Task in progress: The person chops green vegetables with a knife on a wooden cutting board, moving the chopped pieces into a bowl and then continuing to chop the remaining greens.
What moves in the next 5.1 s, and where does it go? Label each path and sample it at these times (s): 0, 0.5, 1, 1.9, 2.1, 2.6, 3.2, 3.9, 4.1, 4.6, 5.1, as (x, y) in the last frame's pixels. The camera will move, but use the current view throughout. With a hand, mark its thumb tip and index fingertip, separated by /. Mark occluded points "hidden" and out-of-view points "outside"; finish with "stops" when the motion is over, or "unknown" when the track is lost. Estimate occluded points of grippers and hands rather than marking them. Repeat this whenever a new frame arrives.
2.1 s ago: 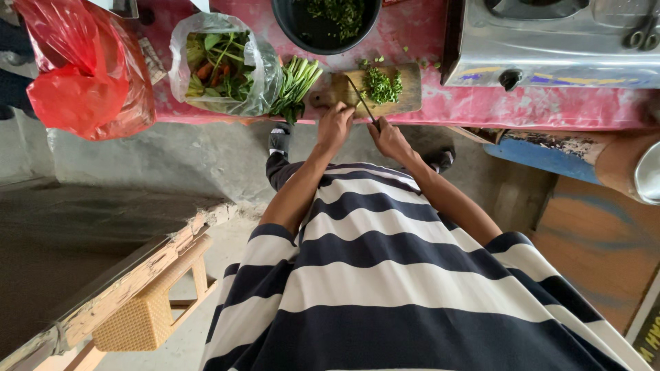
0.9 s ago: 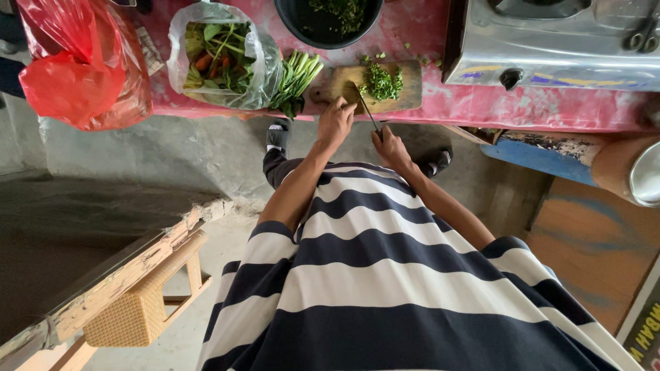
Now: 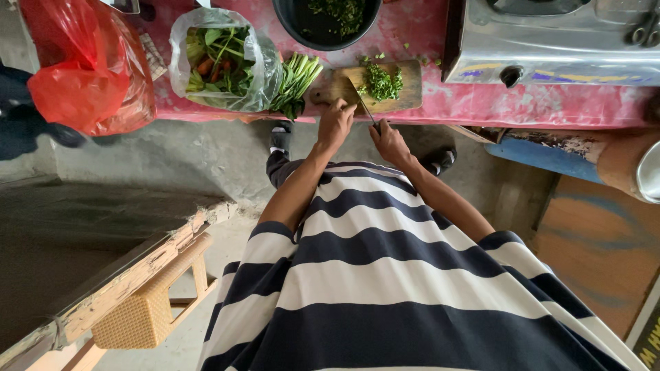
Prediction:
right hand: (371, 131)/(380, 128) (370, 130)/(381, 126) (364, 121)/(375, 118) (369, 121)/(379, 122) (372, 130)/(380, 132) (366, 129)/(367, 120) (366, 126)/(372, 122) (369, 133)/(378, 131) (364, 126)/(375, 125) (371, 134)/(380, 135) (366, 126)/(378, 127)

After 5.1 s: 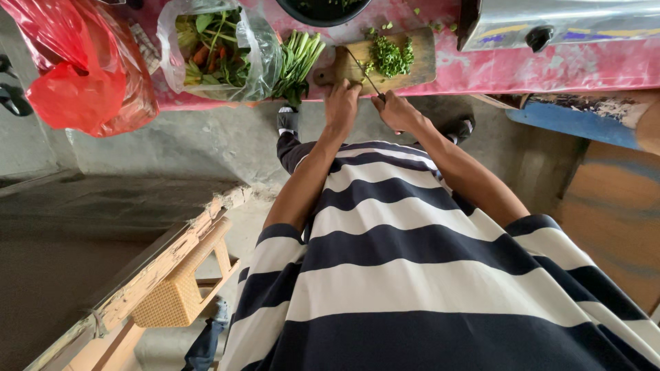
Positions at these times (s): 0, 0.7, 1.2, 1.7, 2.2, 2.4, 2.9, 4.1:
right hand: (376, 102)/(389, 102) (369, 98)/(383, 99) (376, 107)/(388, 104) (381, 103)/(396, 104) (379, 112)/(392, 107) (380, 105)/(396, 106) (387, 120)/(383, 111) (375, 101)/(386, 100)

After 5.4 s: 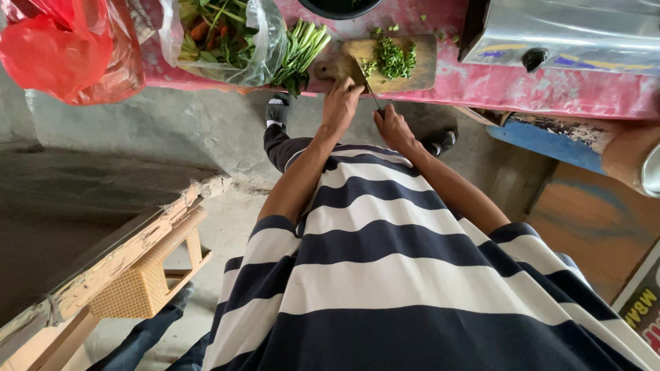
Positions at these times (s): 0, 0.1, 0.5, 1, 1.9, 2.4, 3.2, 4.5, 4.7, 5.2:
black-handled kitchen knife: (370, 89) (368, 85) (372, 83) (372, 80) (370, 77) (381, 73) (373, 87) (373, 85) (374, 91) (374, 84)
right hand: (374, 115)/(387, 114) (372, 110)/(385, 107) (379, 109)/(389, 108) (376, 105)/(387, 102) (376, 103)/(388, 100) (382, 105)/(389, 104) (374, 114)/(385, 117) (376, 111)/(387, 114) (375, 123)/(378, 120) (377, 111)/(388, 112)

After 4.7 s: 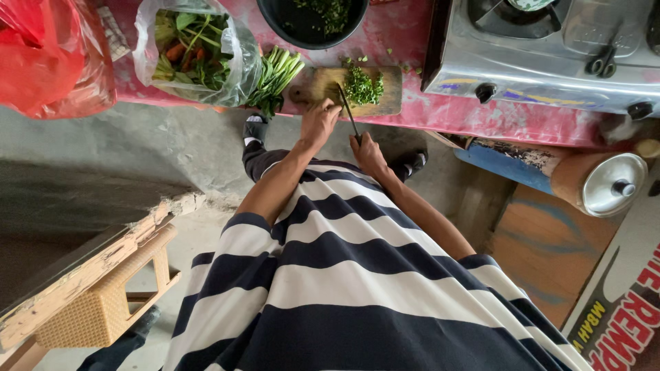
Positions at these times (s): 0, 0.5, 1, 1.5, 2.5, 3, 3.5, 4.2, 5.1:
right hand: (350, 144)/(354, 140) (352, 133)/(363, 133) (353, 139)/(363, 138) (349, 128)/(361, 128) (353, 128)/(362, 129) (348, 130)/(360, 127) (352, 135)/(363, 137) (354, 132)/(364, 131) (361, 133)/(371, 131)

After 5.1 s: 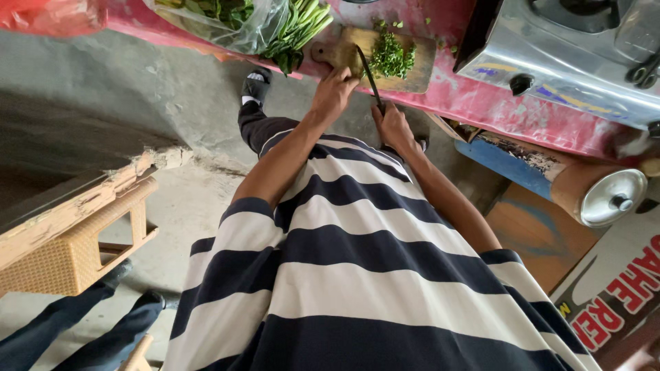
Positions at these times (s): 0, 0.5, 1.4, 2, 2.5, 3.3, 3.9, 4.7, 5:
right hand: (375, 109)/(386, 109) (367, 102)/(378, 104) (365, 99)/(375, 102) (368, 103)/(379, 104) (381, 101)/(388, 106) (383, 111)/(383, 108) (378, 110)/(382, 106) (376, 114)/(382, 117) (374, 96)/(379, 99)

